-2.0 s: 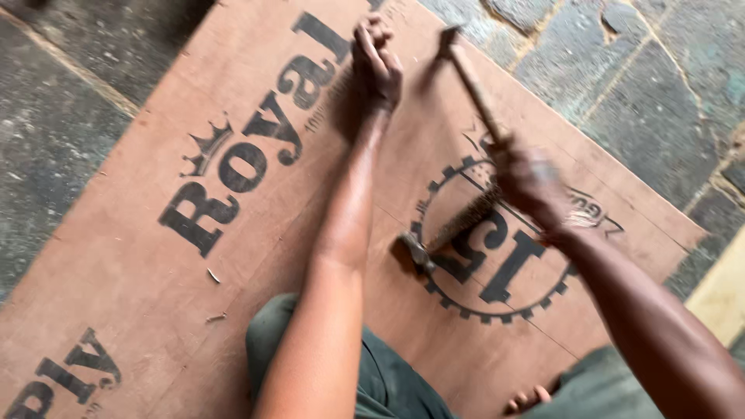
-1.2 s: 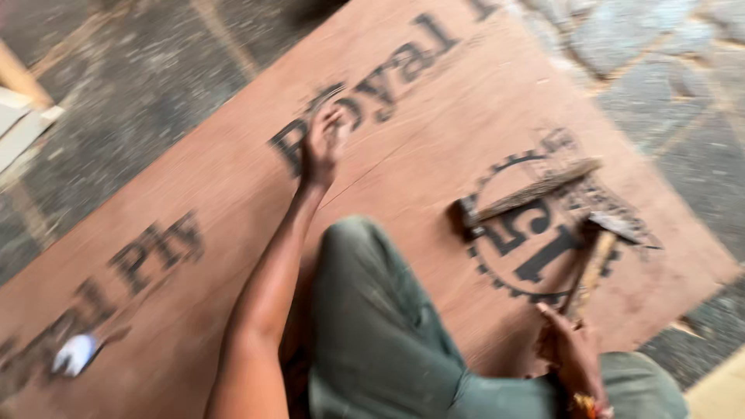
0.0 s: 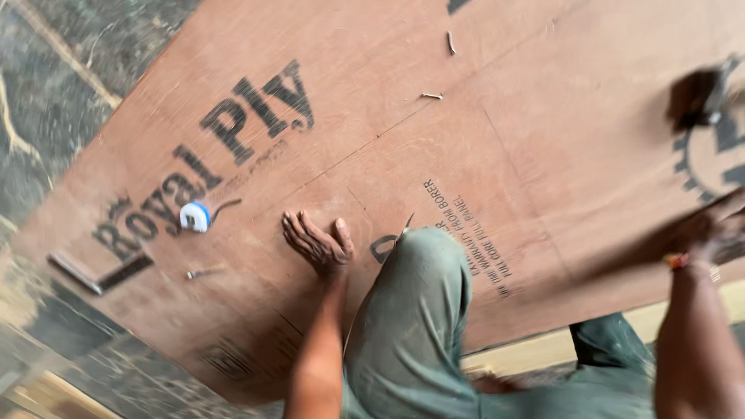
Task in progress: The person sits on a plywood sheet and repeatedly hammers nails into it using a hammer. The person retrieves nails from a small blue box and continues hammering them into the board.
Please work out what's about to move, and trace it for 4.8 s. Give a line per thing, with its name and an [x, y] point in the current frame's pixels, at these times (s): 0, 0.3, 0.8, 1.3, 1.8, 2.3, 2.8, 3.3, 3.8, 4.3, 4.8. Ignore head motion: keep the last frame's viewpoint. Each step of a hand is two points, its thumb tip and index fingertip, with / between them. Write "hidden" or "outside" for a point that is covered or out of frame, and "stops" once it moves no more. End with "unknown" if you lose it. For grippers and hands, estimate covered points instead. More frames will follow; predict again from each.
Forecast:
wooden-handled cross-peen hammer: [731, 209] [656, 241] [556, 283] [562, 278] [562, 274] [563, 274] [519, 293] [499, 216] [497, 163] [494, 168] [523, 155]
nail: [432, 95] [432, 95] [432, 95] [432, 95] [466, 138] [487, 129] [491, 128] [489, 128] [488, 128] [484, 135] [477, 140]
left hand: [340, 218]/[301, 210] [340, 219]/[313, 211] [336, 234]/[328, 226] [411, 113]/[422, 101] [452, 137]/[453, 134] [479, 130]/[485, 123] [490, 123]/[493, 119] [487, 122]/[490, 117] [485, 117]/[490, 114] [480, 119]/[485, 120] [466, 99]/[480, 91]

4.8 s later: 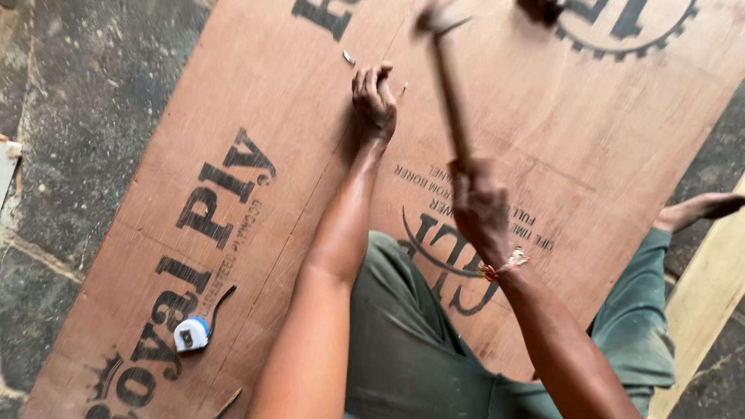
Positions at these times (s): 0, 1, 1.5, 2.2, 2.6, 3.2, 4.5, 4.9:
wooden-handled cross-peen hammer: [452, 99] [447, 125] [484, 100] [442, 181] [470, 256] stops
blue nail box: hidden hidden hidden outside outside outside outside [605, 399]
left hand: [381, 82]/[387, 71] [380, 84]/[386, 69] [378, 86]/[384, 72] [399, 83]/[404, 71] [608, 127]/[620, 116] outside [609, 336]/[647, 319] [581, 404]/[647, 372]
right hand: [459, 174]/[464, 177] [461, 177]/[469, 182] [468, 166]/[474, 171] [457, 233]/[458, 232] [619, 413]/[635, 401] outside outside outside

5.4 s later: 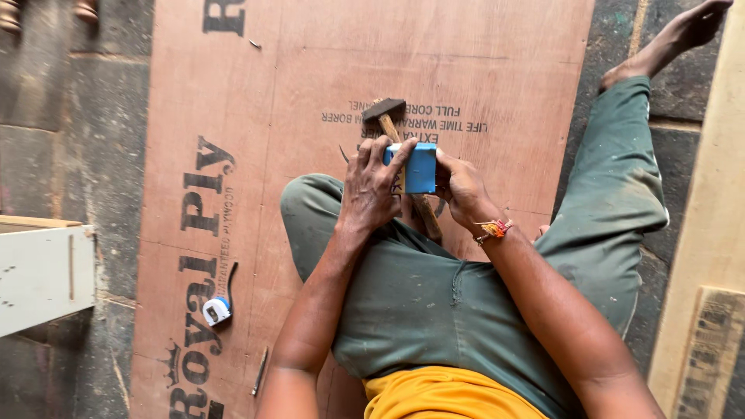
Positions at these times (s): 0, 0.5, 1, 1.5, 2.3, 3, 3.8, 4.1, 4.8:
wooden-handled cross-peen hammer: [395, 140] [395, 140] [395, 140] [395, 140] [395, 140] [395, 140] [407, 173] [408, 159] [466, 104]
blue nail box: [412, 168] [410, 166] [405, 162] [398, 155] [387, 142] [241, 139] stops
bunch of nails: hidden hidden hidden [430, 156] [438, 147] [440, 151] [447, 160] stops
nail: hidden hidden hidden hidden hidden hidden [392, 163] [357, 146] [359, 42]
left hand: [402, 192]/[415, 138] [396, 191]/[409, 135] [390, 188]/[402, 133] [386, 178]/[380, 125] [375, 167]/[361, 116] [267, 142]/[219, 145] [386, 167]/[388, 157] [357, 145]/[354, 139] [360, 49]/[363, 45]
right hand: [443, 151]/[426, 160] [420, 165]/[414, 162] [428, 166]/[423, 163] [439, 153]/[440, 137] [444, 150]/[442, 146] [452, 152]/[445, 145] [420, 209]/[440, 188] [425, 210]/[433, 196] [455, 156]/[453, 152]

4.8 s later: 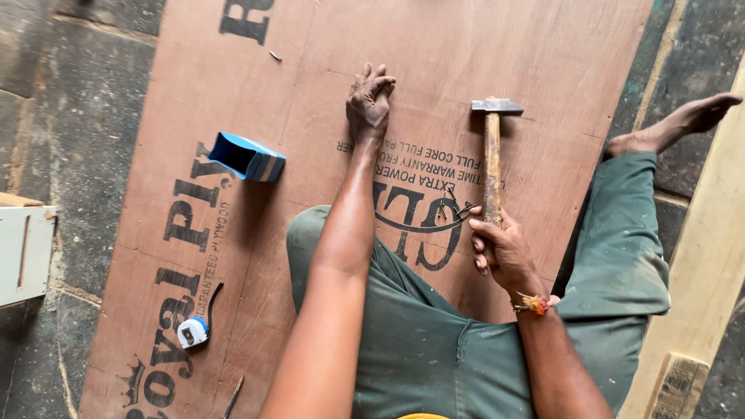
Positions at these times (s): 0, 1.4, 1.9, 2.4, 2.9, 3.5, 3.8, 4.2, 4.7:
wooden-handled cross-peen hammer: [492, 169] [427, 114] [455, 81] [464, 103] [436, 125] [486, 94] [472, 83] [507, 150] [543, 177]
left hand: [388, 87]/[390, 82] [383, 80]/[389, 77] [368, 92]/[371, 64] [367, 92]/[369, 62] [367, 93]/[368, 62] [368, 99]/[367, 66] [368, 96]/[368, 65] [375, 87]/[380, 65] [474, 206]/[472, 204]
right hand: [476, 221]/[473, 215] [444, 170]/[450, 172] [455, 157]/[464, 159] [455, 157]/[469, 157] [463, 170]/[472, 165] [469, 156]/[482, 158] [481, 151]/[495, 158] [514, 200]/[529, 203] [537, 223]/[549, 232]

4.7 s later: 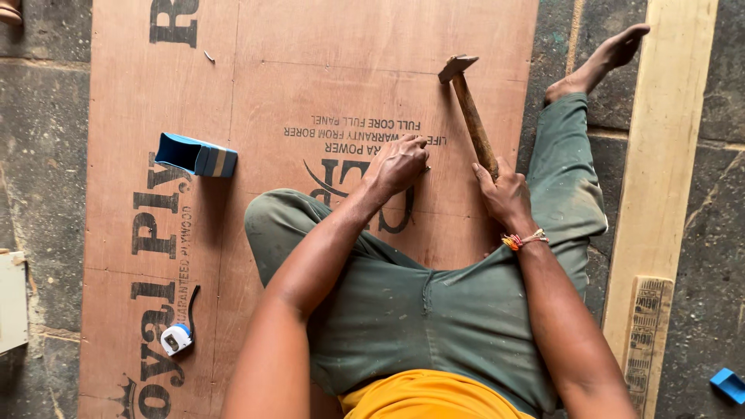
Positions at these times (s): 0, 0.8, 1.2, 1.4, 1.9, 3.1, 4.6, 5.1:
wooden-handled cross-peen hammer: [474, 122] [483, 120] [480, 117] [480, 117] [479, 116] [474, 115] [486, 77] [461, 111]
nail: [426, 142] [410, 110] [403, 112] [402, 113] [400, 107] [402, 67] [401, 74] [401, 74]
left hand: [420, 163]/[418, 162] [406, 111]/[410, 105] [400, 109]/[400, 102] [398, 108]/[396, 101] [398, 99]/[393, 92] [399, 66]/[403, 67] [371, 74]/[382, 45] [370, 73]/[382, 45]
right hand: [477, 166]/[490, 173] [485, 163]/[495, 166] [481, 164]/[494, 170] [482, 165]/[493, 170] [482, 162]/[493, 163] [477, 157]/[488, 168] [461, 135]/[473, 140] [461, 145]/[466, 148]

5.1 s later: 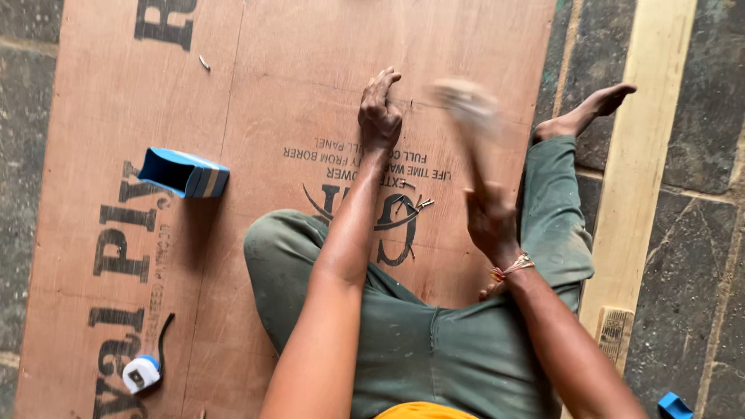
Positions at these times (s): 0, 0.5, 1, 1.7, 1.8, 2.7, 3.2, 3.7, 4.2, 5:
wooden-handled cross-peen hammer: [475, 157] [471, 138] [482, 121] [477, 177] [478, 179] [519, 174] [559, 172] [540, 167] [539, 162] [611, 156]
nail: hidden hidden hidden hidden [426, 171] [454, 116] [498, 113] [498, 115] [498, 116] [494, 122]
left hand: [380, 102]/[396, 76] [388, 100]/[396, 73] [383, 102]/[397, 79] [411, 155]/[415, 153] [421, 169]/[422, 166] [451, 119]/[456, 116] [498, 112]/[499, 109] [495, 116]/[499, 112] [496, 118]/[499, 113] [484, 110]/[493, 102]
right hand: [472, 191]/[476, 193] [477, 187]/[484, 188] [478, 183]/[490, 188] [481, 222]/[495, 224] [483, 224]/[496, 225] [508, 214]/[505, 227] [538, 210]/[531, 226] [530, 211]/[526, 223] [533, 211]/[534, 217] [575, 213]/[568, 217]

